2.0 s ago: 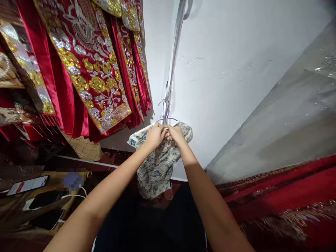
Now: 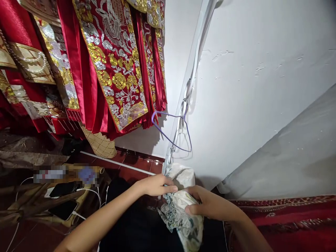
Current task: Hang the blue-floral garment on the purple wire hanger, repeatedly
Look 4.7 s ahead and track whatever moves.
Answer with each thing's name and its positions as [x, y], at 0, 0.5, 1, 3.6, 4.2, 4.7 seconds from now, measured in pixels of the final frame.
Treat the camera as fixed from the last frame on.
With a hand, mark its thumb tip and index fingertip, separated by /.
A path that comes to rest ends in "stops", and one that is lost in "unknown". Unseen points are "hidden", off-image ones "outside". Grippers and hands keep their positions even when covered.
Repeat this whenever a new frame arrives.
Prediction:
blue-floral white garment: [180, 206] [164, 173] [167, 174] [180, 191] [167, 170] [190, 168]
purple wire hanger: [176, 130] [176, 130] [195, 136] [183, 150] [164, 135] [186, 134]
left hand: [178, 190]/[170, 194] [153, 170]/[152, 170] [157, 140]/[163, 138] [189, 163]/[191, 162] [156, 124]/[155, 127] [175, 145]/[180, 140]
right hand: [188, 202]/[186, 200] [181, 147]/[178, 141] [189, 156]/[186, 158] [181, 225]/[175, 200] [209, 136]/[206, 142] [235, 144]/[229, 147]

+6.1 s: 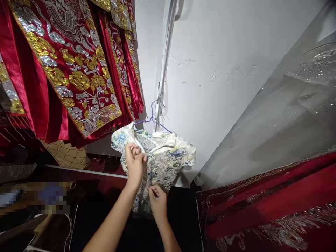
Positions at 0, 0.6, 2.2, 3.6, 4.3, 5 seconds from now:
blue-floral white garment: [154, 165] [153, 168] [138, 194] [147, 173] [147, 170] [160, 168]
purple wire hanger: [152, 130] [152, 130] [152, 130] [152, 130] [158, 135] [156, 133]
left hand: [146, 155]/[138, 149] [152, 137]/[144, 130] [130, 180]/[136, 173] [117, 152]/[116, 156] [130, 135]/[133, 134] [133, 131]/[137, 127]
right hand: [150, 188]/[151, 195] [160, 145]/[158, 136] unknown

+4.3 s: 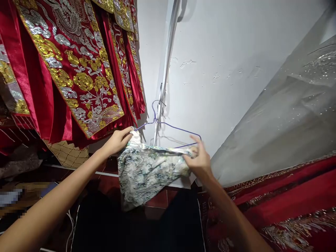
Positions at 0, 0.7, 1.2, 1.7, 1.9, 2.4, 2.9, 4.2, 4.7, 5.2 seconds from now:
blue-floral white garment: [149, 170] [162, 168] [155, 166] [156, 174] [136, 202] [130, 203] [151, 159] [142, 165] [157, 161] [154, 163]
purple wire hanger: [160, 135] [159, 133] [155, 129] [142, 151] [132, 167] [128, 182] [156, 127] [157, 134] stops
left hand: [132, 135]/[135, 134] [135, 131]/[139, 127] [124, 140]/[124, 136] [137, 139]/[133, 143] [141, 142]/[129, 154] [135, 140]/[140, 154] [138, 156]/[140, 151] [131, 177]/[127, 173] [149, 191]/[149, 196] [153, 156]/[156, 147]

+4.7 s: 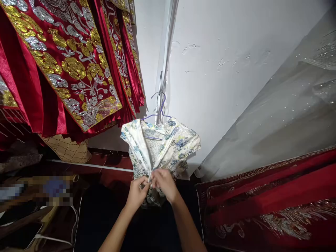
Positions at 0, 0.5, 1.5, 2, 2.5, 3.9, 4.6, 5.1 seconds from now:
blue-floral white garment: [158, 154] [155, 156] [164, 165] [162, 186] [149, 174] [163, 160] [148, 206] [135, 183]
purple wire hanger: [159, 127] [159, 127] [159, 127] [159, 127] [159, 127] [163, 124] [151, 159] [127, 156]
left hand: [150, 183]/[149, 188] [154, 150]/[156, 141] [146, 164]/[149, 166] [160, 178]/[162, 183] [124, 169]/[122, 172] [128, 124]/[127, 128] [161, 138]/[166, 137] [126, 137]/[124, 138]
right hand: [154, 172]/[152, 178] [163, 134]/[160, 139] [164, 164]/[160, 164] [163, 186]/[164, 190] [165, 140]/[163, 142] [202, 134]/[193, 136] [177, 249]/[162, 212] unknown

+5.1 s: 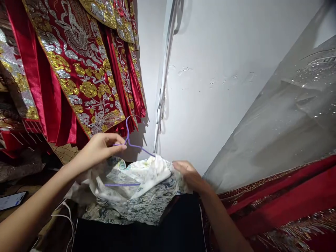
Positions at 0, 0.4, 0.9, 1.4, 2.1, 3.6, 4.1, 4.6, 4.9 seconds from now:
blue-floral white garment: [134, 190] [151, 169] [159, 169] [154, 163] [152, 168] [164, 168] [160, 166] [144, 176] [136, 193]
purple wire hanger: [128, 165] [145, 130] [155, 140] [154, 137] [154, 137] [159, 142] [162, 135] [160, 137] [160, 137]
left hand: [128, 147]/[125, 148] [145, 166]/[149, 156] [154, 190]/[158, 192] [152, 197]/[157, 196] [154, 137]/[142, 137] [147, 149]/[130, 136] [132, 138]/[134, 139] [120, 156]/[123, 153] [138, 194]/[139, 190]

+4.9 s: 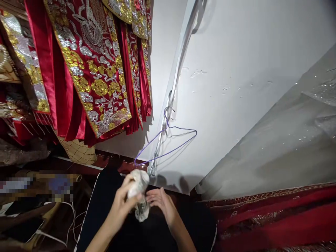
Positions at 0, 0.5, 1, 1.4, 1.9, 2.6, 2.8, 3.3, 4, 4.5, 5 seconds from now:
blue-floral white garment: [140, 194] [159, 208] [156, 218] [162, 179] [149, 178] [146, 173] [145, 176] [163, 165] [159, 161] [152, 190] [150, 165]
purple wire hanger: [167, 141] [167, 141] [167, 141] [167, 141] [167, 141] [167, 143] [165, 144] [161, 136] [160, 134] [144, 154] [172, 145]
left hand: [142, 196]/[143, 192] [154, 201]/[162, 204] [145, 218]/[135, 213] [137, 186]/[132, 192] [118, 170]/[121, 172] [133, 135]/[136, 134] [141, 135]/[144, 135] [137, 130]/[138, 131] [138, 133]/[135, 135] [151, 140]/[151, 148] [149, 147]/[151, 153]
right hand: [163, 189]/[155, 196] [159, 198]/[155, 196] [168, 230]/[172, 226] [182, 153]/[180, 150] [174, 155]/[178, 159] [166, 160]/[170, 164] [164, 160]/[166, 164] [202, 154]/[199, 153] [208, 147]/[196, 140] [162, 172]/[165, 151] [180, 159]/[192, 142]

